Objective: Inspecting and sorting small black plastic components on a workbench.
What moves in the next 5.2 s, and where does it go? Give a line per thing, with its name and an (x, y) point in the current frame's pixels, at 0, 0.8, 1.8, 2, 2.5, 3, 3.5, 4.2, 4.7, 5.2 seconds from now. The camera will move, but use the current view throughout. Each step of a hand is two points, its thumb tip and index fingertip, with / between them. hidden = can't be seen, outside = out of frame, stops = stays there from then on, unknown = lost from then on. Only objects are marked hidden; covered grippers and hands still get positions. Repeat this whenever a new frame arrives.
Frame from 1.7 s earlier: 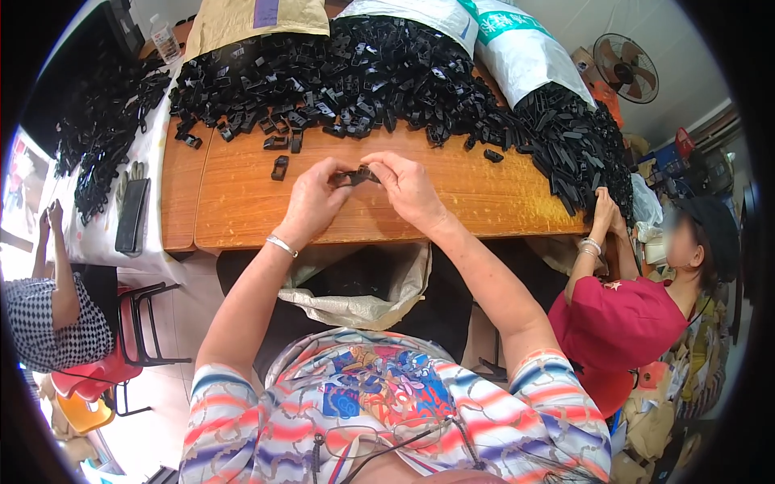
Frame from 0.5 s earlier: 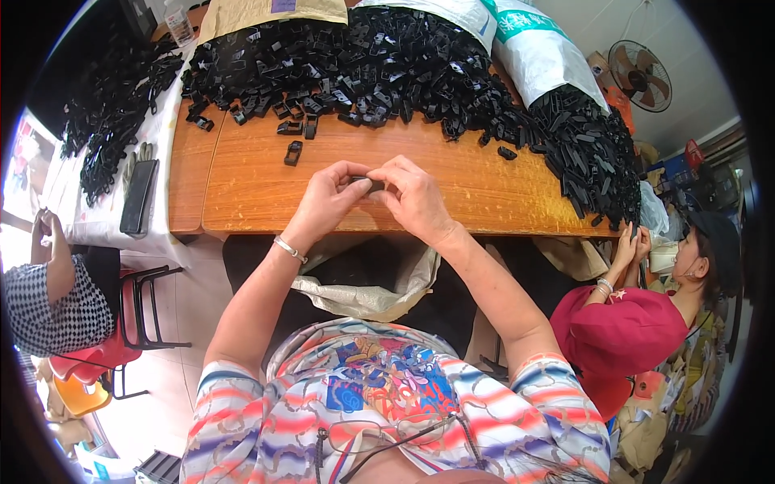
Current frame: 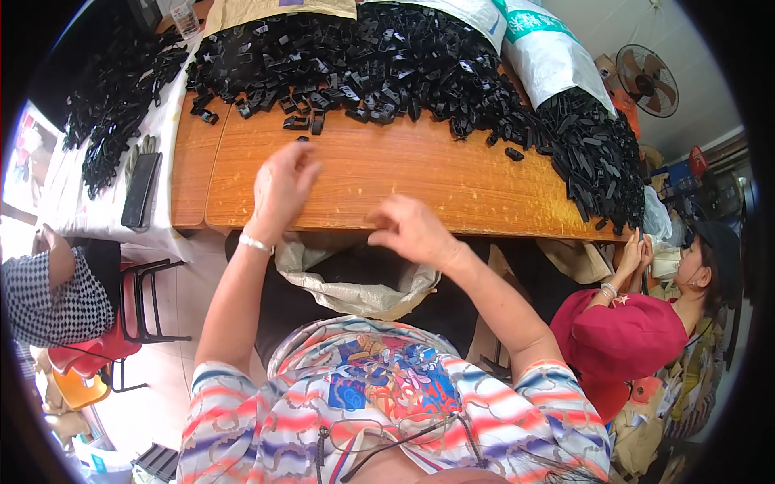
black plastic clip frame: (302, 140) (329, 145) (351, 165) (363, 171) (357, 224) hidden hidden hidden hidden hidden
black plastic clip lever: hidden (375, 131) (363, 162) (369, 169) (372, 221) hidden hidden hidden hidden hidden
black plastic clip frame: (317, 122) (317, 122) (317, 122) (317, 122) (317, 122) (332, 131) (345, 139) (348, 146) (347, 176) hidden
black plastic clip lever: hidden hidden (382, 117) (382, 117) (382, 117) (383, 115) (373, 137) (363, 147) hidden hidden
left hand: (324, 170)/(318, 155) (309, 139)/(322, 135) (342, 143)/(354, 163) (355, 154)/(362, 165) (353, 199)/(352, 198) (338, 119)/(319, 109) (341, 139)/(340, 131) (348, 152)/(353, 134) (355, 177)/(353, 167) (305, 134)/(297, 120)
right hand: (377, 233)/(378, 214) (379, 137)/(377, 121) (372, 167)/(363, 149) (375, 174)/(364, 157) (368, 229)/(369, 216) (380, 121)/(383, 113) (370, 148)/(376, 137) (360, 157)/(366, 141) (357, 191)/(372, 173) (354, 127)/(361, 112)

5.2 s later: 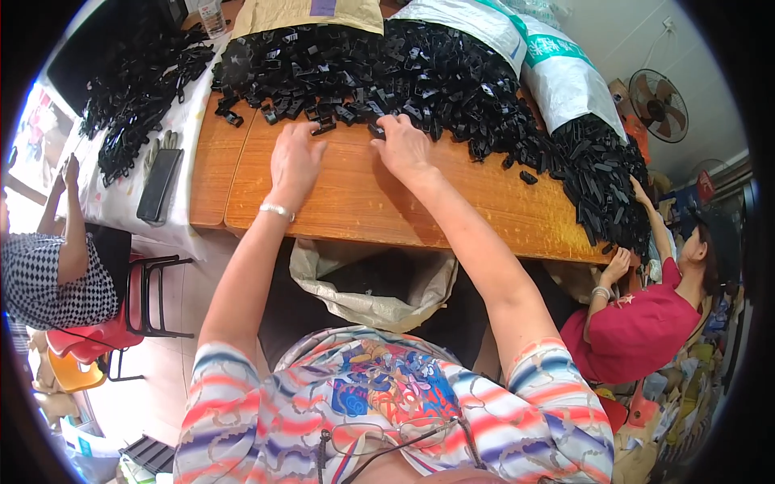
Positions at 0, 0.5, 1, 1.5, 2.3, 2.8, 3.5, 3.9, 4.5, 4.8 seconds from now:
black plastic clip frame: (323, 127) (342, 136) (368, 157) (366, 159) (369, 172) hidden hidden hidden hidden hidden
black plastic clip lever: (377, 131) (375, 158) (382, 163) (388, 163) hidden hidden hidden hidden hidden hidden
black plastic clip lever: hidden hidden hidden hidden hidden hidden (390, 140) (389, 162) (387, 163) (376, 158)
left hand: (328, 145)/(320, 130) (341, 142)/(336, 130) (362, 161)/(365, 154) (358, 163)/(362, 155) (380, 176)/(376, 162) (371, 222)/(365, 207) (347, 151)/(361, 130) (353, 163)/(353, 146) (358, 164)/(356, 151) (363, 167)/(361, 155)
right hand: (375, 142)/(382, 127) (372, 157)/(369, 150) (380, 174)/(379, 154) (384, 174)/(388, 156) (380, 188)/(383, 171) (399, 183)/(399, 179) (400, 146)/(398, 136) (393, 172)/(401, 157) (382, 178)/(398, 170) (376, 168)/(388, 165)

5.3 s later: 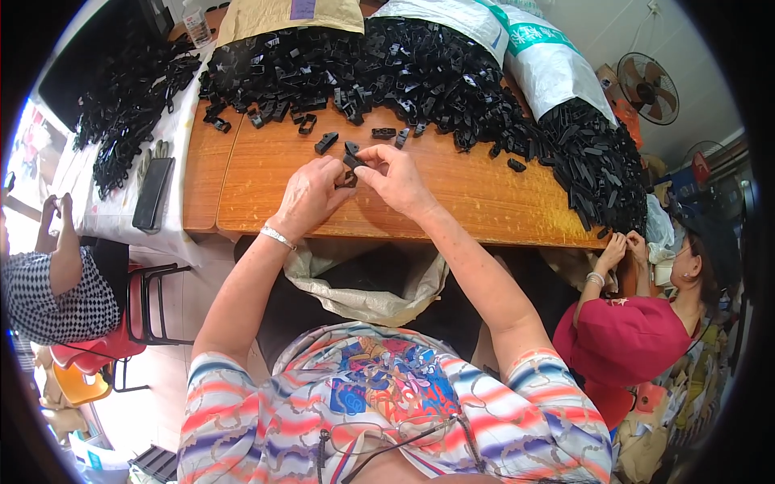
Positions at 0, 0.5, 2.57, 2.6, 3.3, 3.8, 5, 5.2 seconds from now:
black plastic clip lever: (354, 161) (359, 178) hidden hidden hidden hidden hidden hidden
black plastic clip frame: (351, 148) (351, 148) (358, 157) (359, 157) (351, 165) hidden hidden hidden
black plastic clip lever: (383, 133) (383, 133) (368, 154) (368, 154) (362, 170) hidden hidden hidden
black plastic clip frame: (326, 143) (326, 143) (326, 143) (326, 143) (326, 143) (326, 143) (343, 158) (341, 160)
black plastic clip lever: (401, 137) (401, 137) (401, 137) (401, 137) (401, 137) (401, 137) (421, 201) (424, 212)
left hand: (348, 192)/(336, 179) (345, 192)/(340, 174) (355, 164)/(352, 147) (356, 165)/(353, 147) (361, 174)/(359, 152) (352, 223)/(353, 211) (338, 167)/(340, 151) (339, 168)/(341, 150)
right hand: (356, 170)/(357, 158) (363, 187)/(361, 169) (370, 162)/(373, 150) (368, 164)/(372, 152) (361, 180)/(369, 168) (406, 161)/(399, 151) (406, 243)/(409, 224) (413, 219)/(411, 204)

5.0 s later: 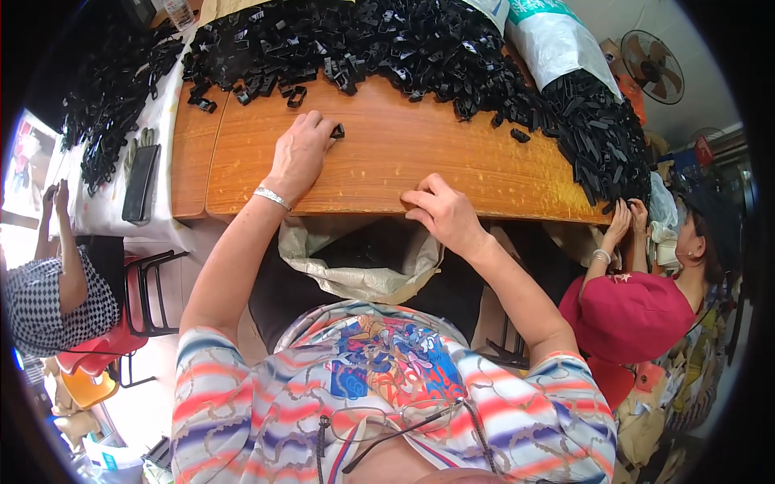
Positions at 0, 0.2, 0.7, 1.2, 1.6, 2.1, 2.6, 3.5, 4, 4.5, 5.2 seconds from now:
black plastic clip frame: (337, 131) (335, 134) (350, 152) (346, 150) (362, 138) (364, 154) hidden hidden hidden hidden hidden
black plastic clip lever: (421, 174) (425, 186) (401, 148) (395, 167) (378, 141) (376, 159) hidden hidden hidden hidden hidden
black plastic clip frame: (295, 97) (295, 97) (295, 97) (295, 97) (295, 97) (295, 97) (295, 97) (341, 132) (356, 145) (357, 146) hidden
black plastic clip lever: hidden hidden hidden hidden hidden hidden hidden (360, 126) (370, 141) (370, 146) hidden
small black plastic scrap: hidden hidden hidden hidden hidden hidden hidden (446, 135) (446, 135) (446, 135) (428, 147)
left hand: (331, 140)/(333, 124) (333, 142)/(334, 123) (347, 151)/(349, 142) (341, 147)/(346, 144) (357, 144)/(362, 132) (373, 157)/(371, 144) (354, 218)/(345, 202) (352, 135)/(338, 116) (349, 144)/(346, 127) (359, 154)/(361, 132) (360, 221)/(358, 202)
right hand: (406, 218)/(408, 199) (412, 193)/(410, 177) (391, 153)/(402, 139) (403, 164)/(393, 156) (374, 153)/(380, 138) (371, 170)/(383, 160) (444, 125)/(454, 119) (360, 136)/(367, 123) (368, 150)/(375, 135) (370, 157)/(374, 144) (432, 150)/(436, 142)

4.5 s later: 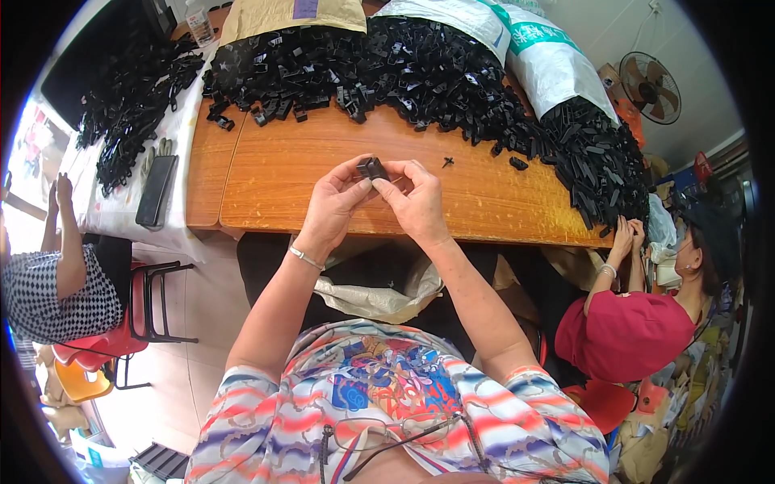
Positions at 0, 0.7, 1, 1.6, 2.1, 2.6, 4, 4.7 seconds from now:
small black plastic scrap: (448, 161) (432, 173) (425, 178) hidden hidden hidden hidden hidden
black plastic clip frame: hidden hidden hidden (358, 111) (358, 124) (371, 172) (364, 239) hidden
black plastic clip lever: hidden hidden hidden (421, 127) (416, 148) (389, 173) hidden hidden
left hand: (367, 177)/(370, 157) (365, 241)/(364, 223) (349, 148)/(350, 135) (362, 115)/(349, 110) (363, 133)/(354, 134) (367, 171)/(374, 162) (374, 241)/(368, 223) (357, 124)/(353, 118)
right hand: (377, 181)/(382, 169) (435, 176)/(440, 168) (421, 186)/(424, 182) (418, 134)/(423, 126) (417, 150)/(418, 143) (390, 176)/(388, 164) (402, 194)/(404, 186) (400, 121)/(405, 112)

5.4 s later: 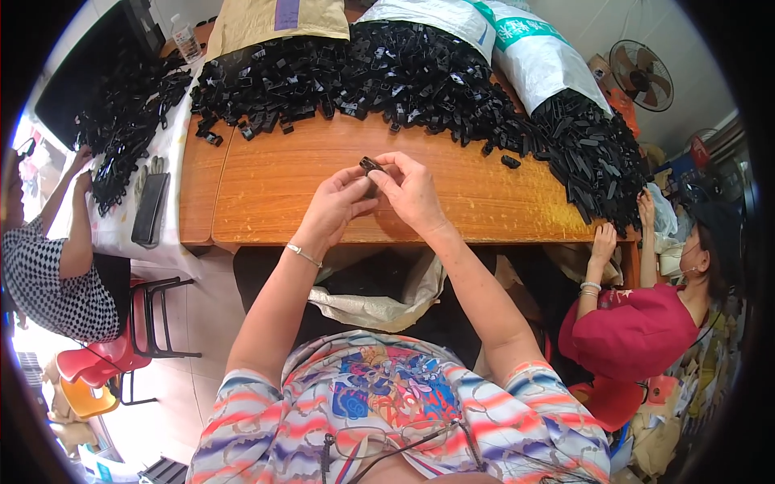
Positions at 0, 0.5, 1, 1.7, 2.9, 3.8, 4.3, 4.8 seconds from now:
black plastic clip frame: (368, 184) (359, 182) (364, 182) (358, 248) hidden hidden hidden hidden
black plastic clip lever: (371, 166) (377, 171) (375, 184) hidden hidden hidden hidden hidden
black plastic clip frame: hidden hidden hidden hidden (349, 141) (350, 153) (342, 174) hidden
black plastic clip lever: hidden hidden hidden hidden (386, 158) (366, 151) (361, 178) hidden
left hand: (367, 178)/(370, 168) (353, 180)/(361, 170) (361, 187)/(363, 171) (366, 252)/(362, 235) (347, 136)/(339, 136) (350, 160)/(351, 146) (352, 173)/(349, 147) (346, 261)/(345, 244)
right hand: (372, 175)/(375, 163) (377, 183)/(379, 168) (375, 193)/(376, 178) (395, 190)/(395, 184) (386, 165)/(393, 153) (366, 161)/(368, 145) (362, 187)/(359, 169) (373, 230)/(377, 223)

